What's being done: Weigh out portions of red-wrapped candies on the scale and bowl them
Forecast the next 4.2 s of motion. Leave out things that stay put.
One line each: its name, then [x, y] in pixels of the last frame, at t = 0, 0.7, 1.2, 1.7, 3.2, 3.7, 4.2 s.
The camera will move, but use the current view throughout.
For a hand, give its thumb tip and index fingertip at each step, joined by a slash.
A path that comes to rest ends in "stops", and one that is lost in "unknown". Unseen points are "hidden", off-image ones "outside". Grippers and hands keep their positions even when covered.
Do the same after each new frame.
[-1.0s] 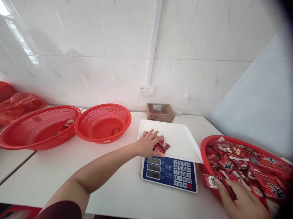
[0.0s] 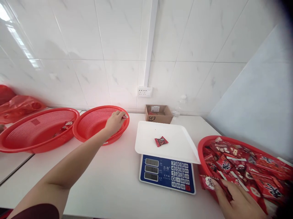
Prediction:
bunch of red-wrapped candies: [125, 117] [105, 134] stops
dark red candy packet: [161, 142] [161, 142] [141, 123] hidden hidden hidden hidden
red candy packet with white label: [207, 182] [207, 182] [208, 184] [187, 162] [143, 141] [142, 142] [141, 139]
red and white candy packet: hidden hidden hidden hidden [253, 184] [156, 142] [148, 142]
left hand: [125, 117]/[126, 117] [155, 140]/[155, 132] [135, 127]/[142, 124] [107, 138]/[107, 137] [143, 147]/[145, 140] [144, 153]/[145, 139] [144, 152]/[145, 139]
right hand: [212, 186]/[215, 181] [213, 185]/[217, 181] [212, 185]/[217, 182] [188, 159]/[186, 155] [252, 187]/[242, 175] [153, 148]/[152, 136] [150, 147]/[147, 137]

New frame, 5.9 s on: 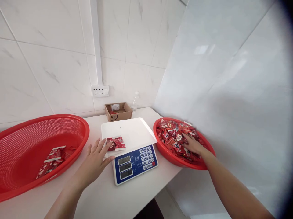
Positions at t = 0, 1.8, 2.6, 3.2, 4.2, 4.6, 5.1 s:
handful of red-wrapped candies: hidden hidden [118, 142] [123, 141] [120, 146] [116, 147] [115, 148]
left hand: [113, 155]/[111, 142] [113, 157]/[108, 142] [116, 160]/[115, 143] stops

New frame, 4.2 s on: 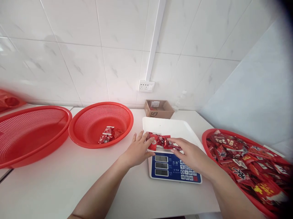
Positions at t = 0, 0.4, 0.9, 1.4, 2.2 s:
left hand: [154, 153]/[155, 139] [155, 153]/[155, 138] [154, 153]/[154, 138] [154, 153]/[154, 138] [144, 131]/[144, 127]
right hand: [173, 147]/[167, 140] [167, 148]/[162, 147] [163, 151]/[161, 151] [166, 151]/[164, 148] [215, 161]/[213, 158]

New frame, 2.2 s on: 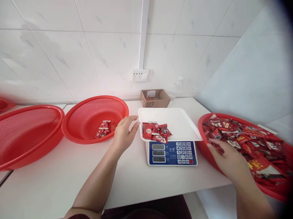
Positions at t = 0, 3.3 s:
handful of red-wrapped candies: [157, 132] [165, 135]
left hand: [137, 122]/[138, 118] [171, 151]/[164, 126]

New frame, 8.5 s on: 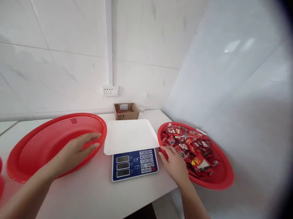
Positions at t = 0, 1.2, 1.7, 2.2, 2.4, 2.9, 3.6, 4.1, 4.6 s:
red candy packet with black lettering: hidden [186, 148] [133, 135] [117, 137] [117, 137] [117, 137] [117, 137] [118, 138] [115, 142]
left hand: [97, 143]/[99, 136] [103, 149]/[108, 144] [108, 151]/[112, 142] [115, 156]/[118, 143] [115, 155]/[118, 142] [115, 153]/[117, 141] [116, 151]/[116, 138] [117, 144]/[119, 137] [115, 147]/[117, 141]
right hand: [162, 152]/[160, 147] [187, 142]/[184, 137] [144, 133]/[143, 127] [183, 146]/[184, 139] [180, 150]/[179, 140] [182, 152]/[182, 141] [173, 141]/[176, 138] [184, 159]/[180, 143] [190, 151]/[183, 145]

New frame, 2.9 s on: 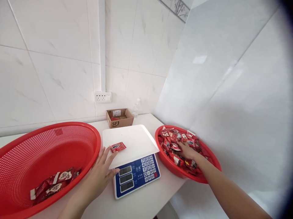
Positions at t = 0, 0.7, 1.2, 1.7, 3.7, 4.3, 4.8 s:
red candy packet with black lettering: [118, 147] [118, 147] [119, 149] [116, 154] [116, 156] stops
few red and orange candy packets: hidden hidden hidden hidden hidden [162, 136] [128, 152]
left hand: [117, 166]/[117, 152] [118, 163]/[116, 149] [118, 156]/[119, 147] [117, 159]/[117, 152] [116, 160]/[118, 155] [116, 161]/[117, 159] [116, 161]/[118, 152]
right hand: [178, 153]/[176, 143] [170, 144]/[171, 140] [181, 160]/[175, 146] [186, 152]/[178, 147] unknown

